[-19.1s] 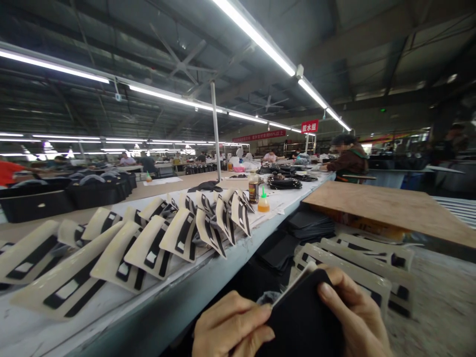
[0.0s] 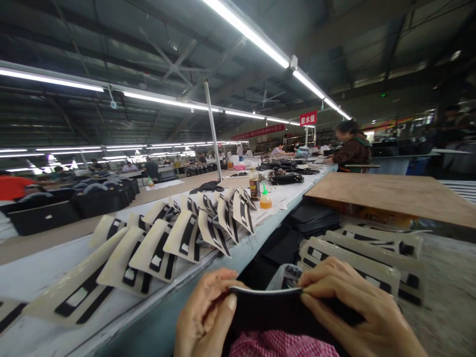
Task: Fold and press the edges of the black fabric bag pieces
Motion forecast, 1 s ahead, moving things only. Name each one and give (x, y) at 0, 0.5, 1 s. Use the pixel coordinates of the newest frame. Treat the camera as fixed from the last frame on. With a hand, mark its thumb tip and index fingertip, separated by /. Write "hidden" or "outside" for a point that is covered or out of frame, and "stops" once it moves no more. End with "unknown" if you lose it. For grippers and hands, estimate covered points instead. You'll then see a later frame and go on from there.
right hand: (305, 290)/(309, 307) (300, 282)/(305, 300) (300, 284)/(305, 306)

